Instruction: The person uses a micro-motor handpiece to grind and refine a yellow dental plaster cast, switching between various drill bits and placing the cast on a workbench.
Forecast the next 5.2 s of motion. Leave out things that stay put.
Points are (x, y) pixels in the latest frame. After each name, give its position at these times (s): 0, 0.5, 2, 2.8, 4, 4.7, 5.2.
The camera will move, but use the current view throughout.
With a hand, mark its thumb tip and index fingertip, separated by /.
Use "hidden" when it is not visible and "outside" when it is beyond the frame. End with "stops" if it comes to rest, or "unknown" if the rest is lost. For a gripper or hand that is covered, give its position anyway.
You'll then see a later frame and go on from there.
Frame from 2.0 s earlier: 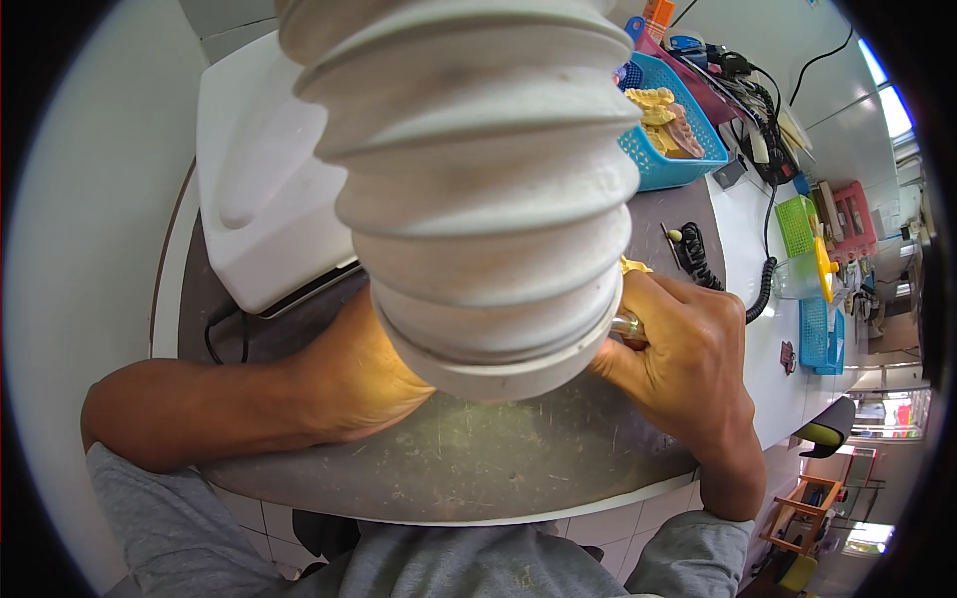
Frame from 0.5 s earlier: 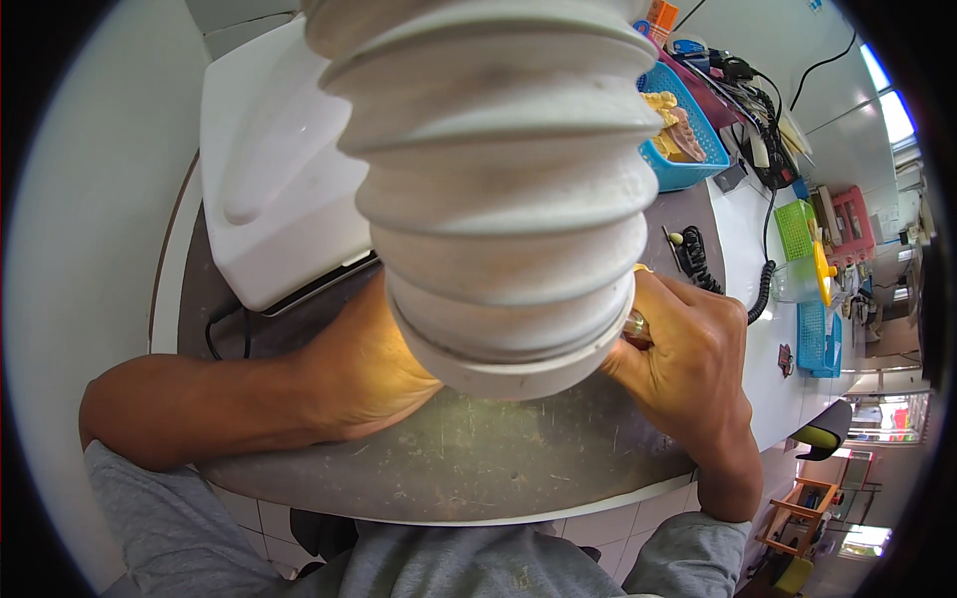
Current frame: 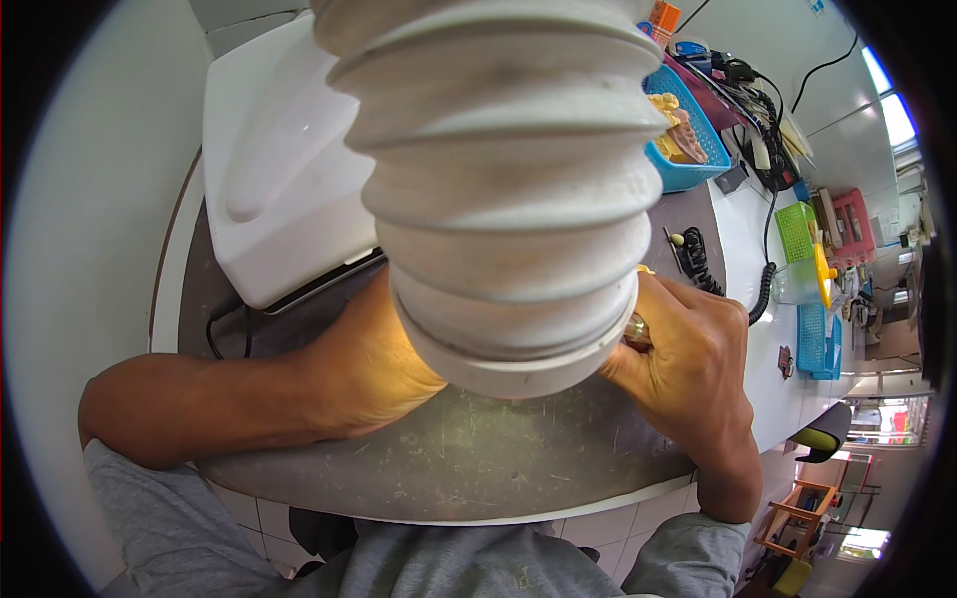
left hand: (562, 337)/(549, 281) (540, 341)/(529, 287) (539, 352)/(543, 301) (537, 349)/(538, 245) (548, 355)/(552, 236) (534, 362)/(547, 259) (544, 358)/(543, 216)

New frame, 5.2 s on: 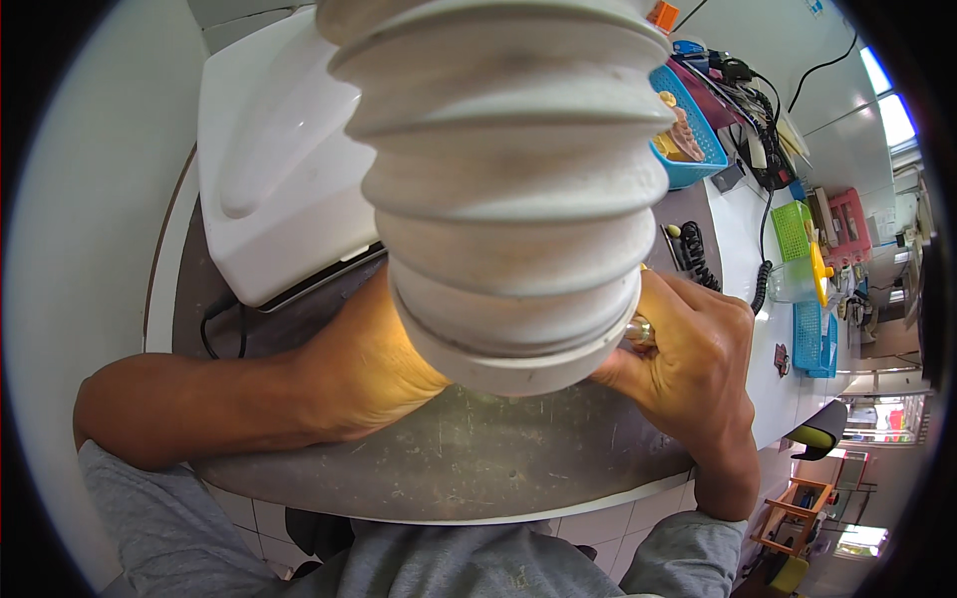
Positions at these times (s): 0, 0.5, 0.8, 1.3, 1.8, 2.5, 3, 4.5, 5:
micro-motor handpiece with teal disc: (640, 333) (640, 322) (640, 322) (672, 379) (669, 389) (647, 400) (654, 397) (633, 330) (635, 332)
left hand: (544, 355)/(541, 213) (521, 339)/(527, 296) (532, 332)/(528, 287) (513, 342)/(530, 284) (514, 323)/(529, 253) (524, 328)/(529, 247) (535, 353)/(519, 259) (517, 306)/(536, 289) (534, 326)/(555, 291)
right hand: (542, 377)/(644, 330) (543, 368)/(647, 325) (542, 366)/(645, 327) (574, 357)/(613, 288) (580, 350)/(601, 303) (585, 338)/(586, 282) (577, 331)/(595, 294) (536, 372)/(637, 332) (531, 373)/(635, 334)

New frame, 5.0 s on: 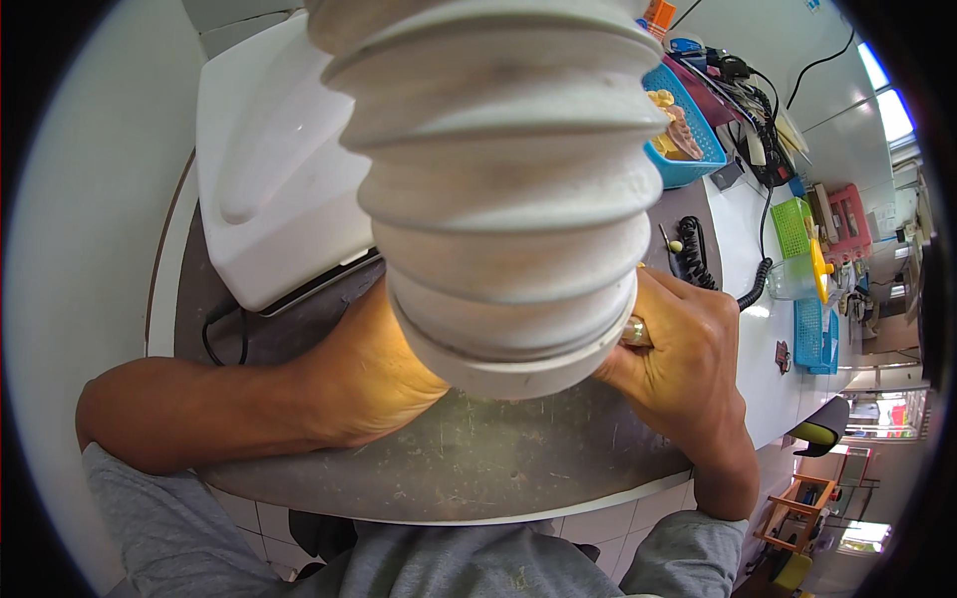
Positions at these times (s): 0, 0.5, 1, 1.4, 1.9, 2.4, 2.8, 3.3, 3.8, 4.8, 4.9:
left hand: (534, 327)/(556, 292) (519, 309)/(538, 289) (529, 345)/(526, 256) (530, 353)/(527, 257) (519, 334)/(527, 257) (524, 352)/(526, 261) (529, 360)/(516, 248) unknown

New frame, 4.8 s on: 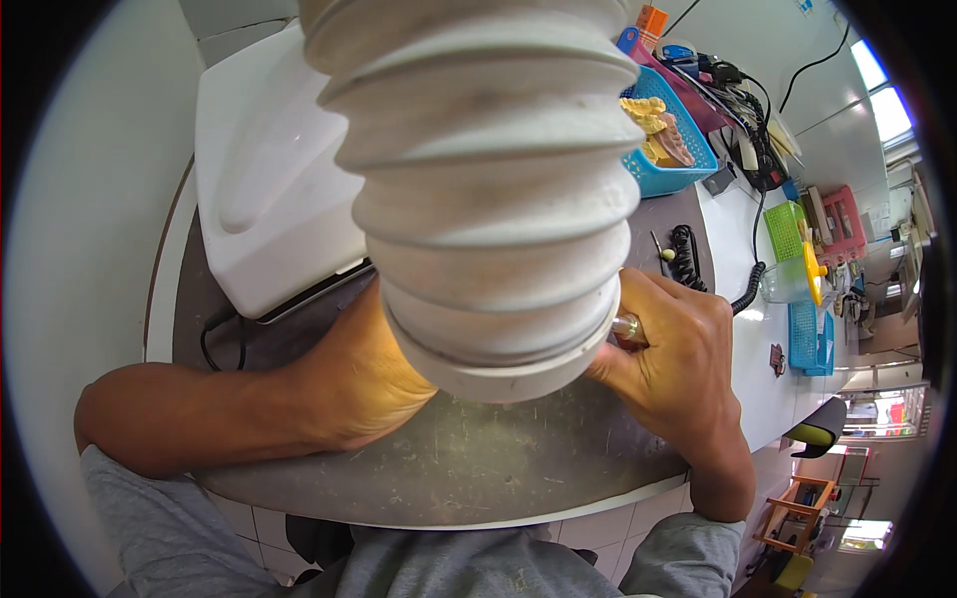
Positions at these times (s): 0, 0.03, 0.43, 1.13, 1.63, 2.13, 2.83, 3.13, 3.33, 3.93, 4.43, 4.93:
micro-motor handpiece with teal disc: (628, 329) (628, 329) (628, 333) (633, 329) (628, 335) (629, 344) (630, 337) (628, 339) (628, 342) (661, 335) (661, 333) (643, 331)
left hand: (518, 333)/(525, 274) (516, 335)/(525, 276) (508, 344)/(515, 289) (506, 344)/(506, 258) (501, 343)/(516, 277) (510, 348)/(525, 300) (511, 352)/(517, 271) (503, 354)/(512, 270) (508, 354)/(509, 274) (510, 362)/(493, 274) (503, 372)/(491, 280) (527, 385)/(513, 277)
right hand: (534, 373)/(631, 330) (532, 373)/(631, 330) (530, 380)/(632, 334) (538, 369)/(631, 329) (534, 377)/(634, 337) (534, 388)/(615, 327) (533, 384)/(633, 340) (533, 384)/(634, 340) (532, 386)/(633, 342) (554, 377)/(647, 331) (571, 348)/(641, 326) (559, 356)/(606, 312)

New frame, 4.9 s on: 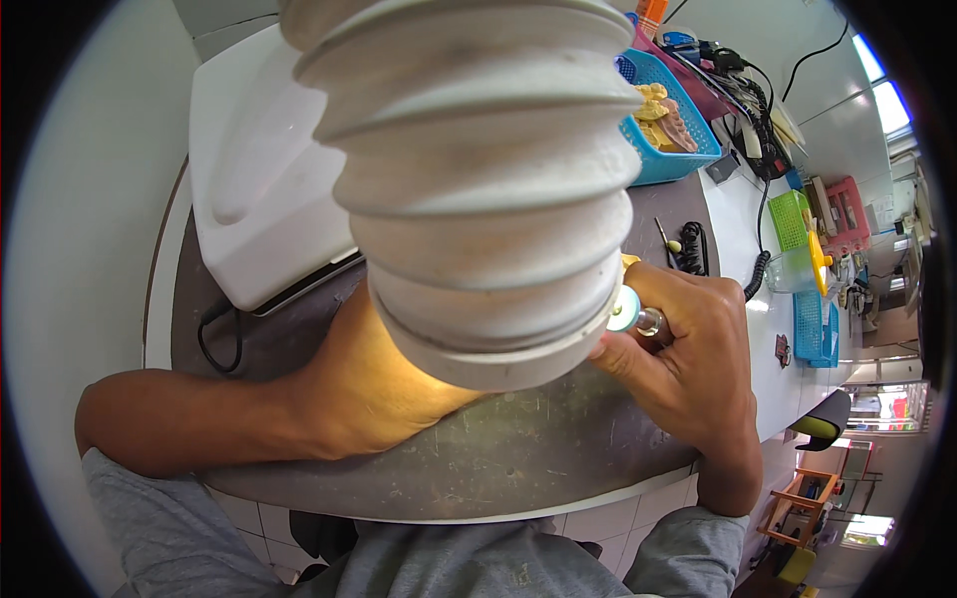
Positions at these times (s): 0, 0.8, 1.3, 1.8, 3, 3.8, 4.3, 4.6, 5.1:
micro-motor handpiece with teal disc: (649, 321) (667, 317) (663, 322) (670, 311) (665, 352) (674, 308) (640, 324) (635, 327) (633, 336)
left hand: (529, 377)/(514, 265) (500, 358)/(494, 285) (512, 344)/(507, 315) (497, 326)/(499, 291) (544, 348)/(541, 320) (512, 337)/(484, 241) (502, 349)/(485, 272) (504, 349)/(492, 276) (506, 361)/(490, 271)
right hand: (562, 347)/(610, 302) (587, 311)/(647, 316) (570, 340)/(647, 326) (607, 294)/(643, 292) (579, 336)/(583, 315) (579, 321)/(644, 307) (544, 369)/(635, 324) (540, 371)/(637, 328) (533, 383)/(630, 334)

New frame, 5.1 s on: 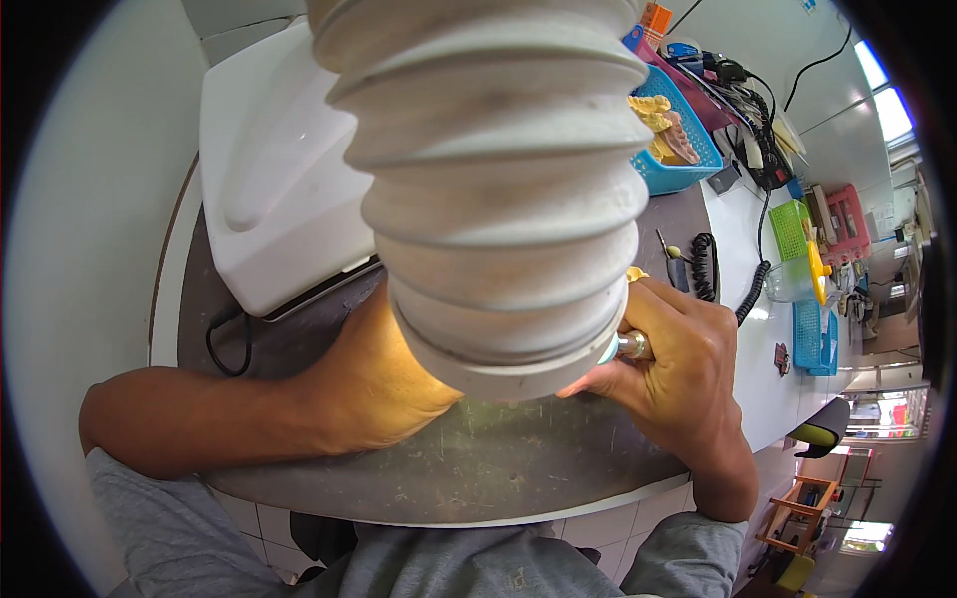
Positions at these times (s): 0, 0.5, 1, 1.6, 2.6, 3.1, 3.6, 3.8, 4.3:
micro-motor handpiece with teal disc: (634, 345) (641, 340) (637, 350) (643, 342) (772, 289) (782, 293) (751, 361) (735, 347) (742, 349)
right hand: (536, 391)/(630, 343) (546, 379)/(639, 338) (539, 388)/(634, 347) (551, 368)/(634, 342) (692, 265)/(724, 275) (806, 260)/(769, 224) (779, 374)/(736, 314) (758, 373)/(730, 320) (732, 365)/(746, 328)

